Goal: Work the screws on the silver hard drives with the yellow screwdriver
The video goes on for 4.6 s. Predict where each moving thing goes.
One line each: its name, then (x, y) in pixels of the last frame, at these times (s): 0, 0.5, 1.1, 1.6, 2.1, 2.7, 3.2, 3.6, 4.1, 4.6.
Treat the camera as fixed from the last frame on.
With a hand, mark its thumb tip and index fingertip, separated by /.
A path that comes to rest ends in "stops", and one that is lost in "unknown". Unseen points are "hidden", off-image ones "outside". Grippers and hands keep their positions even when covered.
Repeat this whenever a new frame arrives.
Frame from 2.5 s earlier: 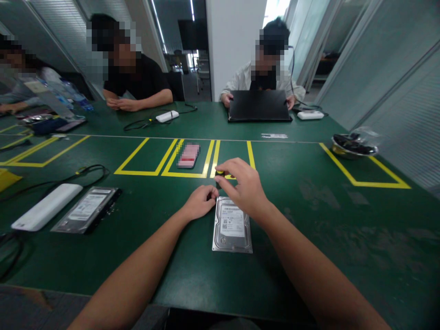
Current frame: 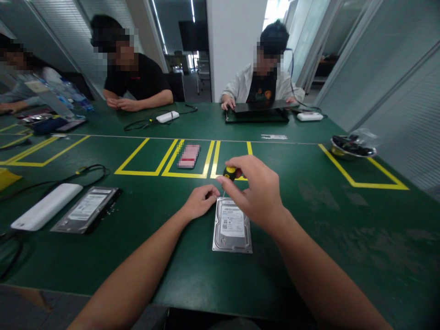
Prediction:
yellow and black screwdriver: (229, 176) (245, 178) (271, 197) (266, 199) (264, 199) (262, 196) (265, 199) stops
left hand: (216, 196)/(219, 197) (214, 198)/(218, 199) (213, 198)/(218, 199) (212, 198)/(218, 198) (213, 198)/(218, 197) (214, 198)/(219, 197) (214, 198)/(218, 197) (211, 193)/(212, 192) (164, 194)/(157, 189) (132, 205)/(127, 207)
right hand: (223, 178)/(224, 169) (240, 180)/(246, 161) (263, 203)/(267, 191) (261, 200)/(264, 199) (265, 205)/(265, 198) (258, 204)/(261, 196) (244, 211)/(242, 191) (243, 207)/(239, 191) (243, 206)/(237, 195) (245, 205)/(238, 199)

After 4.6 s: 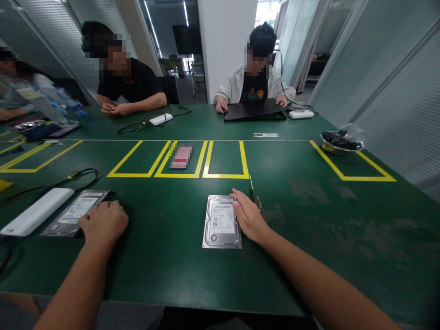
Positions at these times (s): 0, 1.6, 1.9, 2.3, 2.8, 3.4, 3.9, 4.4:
left hand: (124, 207)/(120, 209) (112, 210)/(104, 217) unknown
right hand: (234, 202)/(228, 196) (234, 203)/(227, 198) (233, 203)/(227, 198) (233, 203)/(227, 199) (233, 203)/(227, 199) (236, 201)/(230, 197) (237, 200)/(231, 196) (243, 196)/(237, 191)

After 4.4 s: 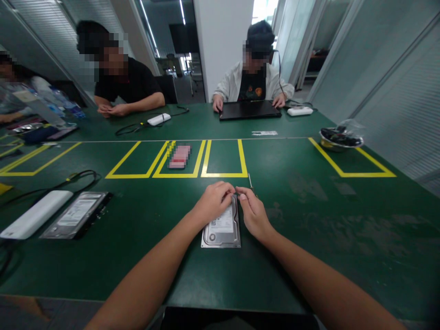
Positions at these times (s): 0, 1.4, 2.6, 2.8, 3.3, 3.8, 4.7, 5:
yellow and black screwdriver: (252, 190) (252, 190) (252, 190) (252, 190) (252, 190) (253, 194) (254, 189) (257, 181)
left hand: (231, 194)/(234, 195) (233, 194)/(237, 196) (235, 197)/(235, 195) (233, 198)/(235, 192) (230, 203)/(233, 195) stops
right hand: (241, 195)/(235, 190) (230, 221)/(231, 224) (230, 221)/(231, 225) (230, 221)/(231, 225) (234, 217)/(236, 222) (253, 197)/(257, 193) (255, 198)/(253, 193) (253, 192)/(251, 185)

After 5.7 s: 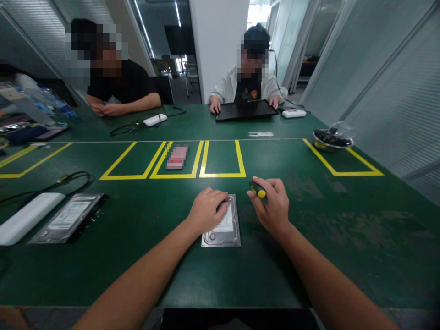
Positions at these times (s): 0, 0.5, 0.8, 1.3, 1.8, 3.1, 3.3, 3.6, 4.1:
yellow and black screwdriver: (256, 189) (252, 171) (248, 165) stops
right hand: (251, 192)/(253, 178) (247, 174)/(252, 157) (242, 168)/(247, 147) (243, 167)/(246, 154) (238, 168)/(241, 156) (239, 169)/(242, 156) (239, 168)/(242, 156) (239, 168)/(242, 156) (240, 167)/(246, 156)

